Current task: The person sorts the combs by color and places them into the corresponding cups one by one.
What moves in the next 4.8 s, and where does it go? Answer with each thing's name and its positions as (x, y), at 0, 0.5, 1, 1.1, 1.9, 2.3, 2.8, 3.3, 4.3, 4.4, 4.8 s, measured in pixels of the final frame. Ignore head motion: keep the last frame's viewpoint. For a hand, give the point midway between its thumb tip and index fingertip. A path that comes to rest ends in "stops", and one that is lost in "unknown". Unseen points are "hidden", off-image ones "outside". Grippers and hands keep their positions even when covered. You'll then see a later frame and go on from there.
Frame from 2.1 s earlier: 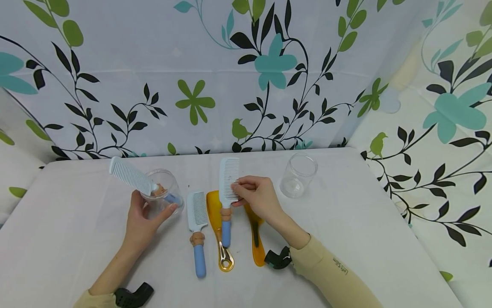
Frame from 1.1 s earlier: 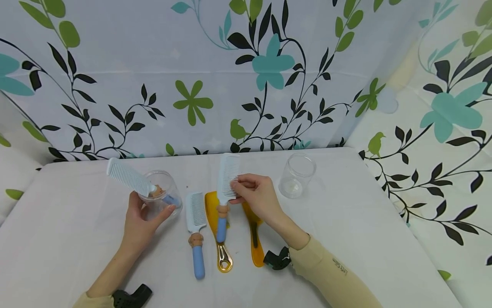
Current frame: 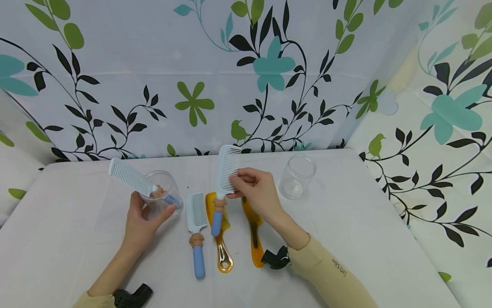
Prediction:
light blue comb with bear handle: (222, 189) (222, 189) (217, 183) (216, 182) (213, 171) (211, 166) (208, 160) (205, 153) (191, 150) (189, 151) (187, 152)
right hand: (227, 178) (226, 178) (223, 174) (223, 173) (221, 164) (219, 160) (216, 158) (212, 154) (197, 155) (195, 156) (193, 158)

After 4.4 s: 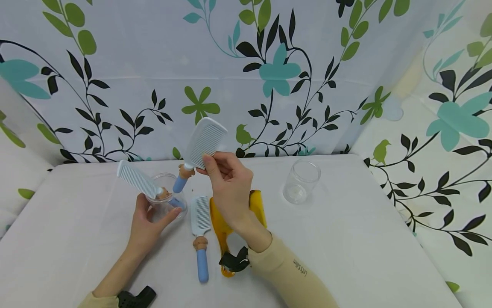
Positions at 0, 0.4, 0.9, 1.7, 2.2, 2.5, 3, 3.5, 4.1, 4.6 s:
light blue comb with bear handle: (196, 154) (194, 155) (187, 160) (172, 172) (168, 177) (167, 177) (164, 179) (155, 181) stops
right hand: (202, 159) (200, 160) (194, 165) (178, 173) (173, 178) (172, 179) (169, 184) (168, 187) (170, 185) (177, 187)

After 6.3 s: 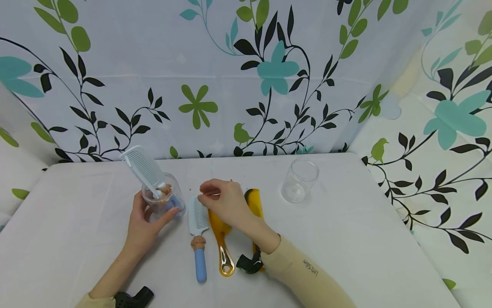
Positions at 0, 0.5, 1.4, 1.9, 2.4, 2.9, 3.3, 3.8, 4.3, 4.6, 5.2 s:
right hand: (196, 193) (199, 194) (203, 198) (204, 202) (208, 200) (208, 201) (206, 201) (202, 202) (203, 204) (200, 206) (198, 206)

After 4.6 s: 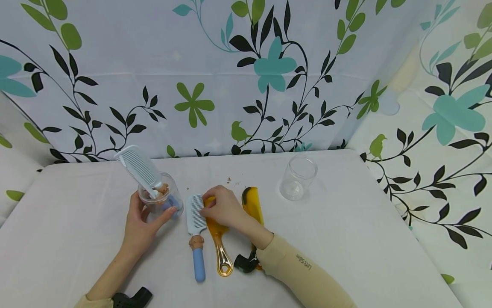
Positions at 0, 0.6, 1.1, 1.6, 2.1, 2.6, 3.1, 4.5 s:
light blue comb with bear handle: (196, 235) (195, 235) (194, 236) (193, 236) (194, 232) (197, 224) (196, 211) (189, 183)
right hand: (198, 206) (196, 205) (195, 205) (192, 210) (194, 208) (197, 198) (201, 186) (199, 166)

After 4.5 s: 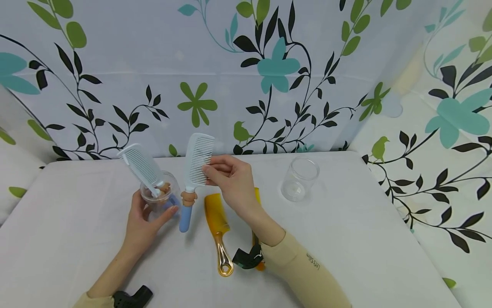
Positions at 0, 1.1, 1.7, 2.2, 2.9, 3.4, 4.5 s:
light blue comb with bear handle: (191, 182) (190, 160) (190, 151) (178, 156) (166, 170) (162, 170) (154, 175)
right hand: (202, 166) (204, 148) (204, 143) (189, 151) (172, 163) (167, 168) (178, 180)

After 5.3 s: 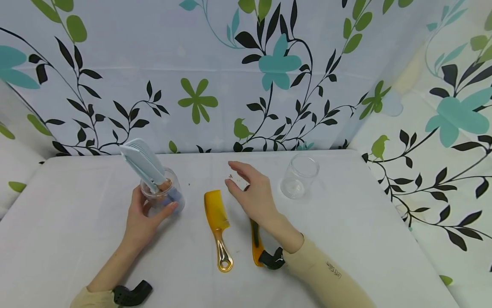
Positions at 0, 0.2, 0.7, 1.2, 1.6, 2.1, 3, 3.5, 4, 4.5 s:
left hand: (160, 191) (160, 191) (160, 191) (160, 192) (160, 192) (160, 191) (153, 194) (154, 216) (191, 212) (197, 207)
right hand: (224, 172) (238, 172) (266, 172) (301, 161) (309, 160) (302, 168) (294, 176) stops

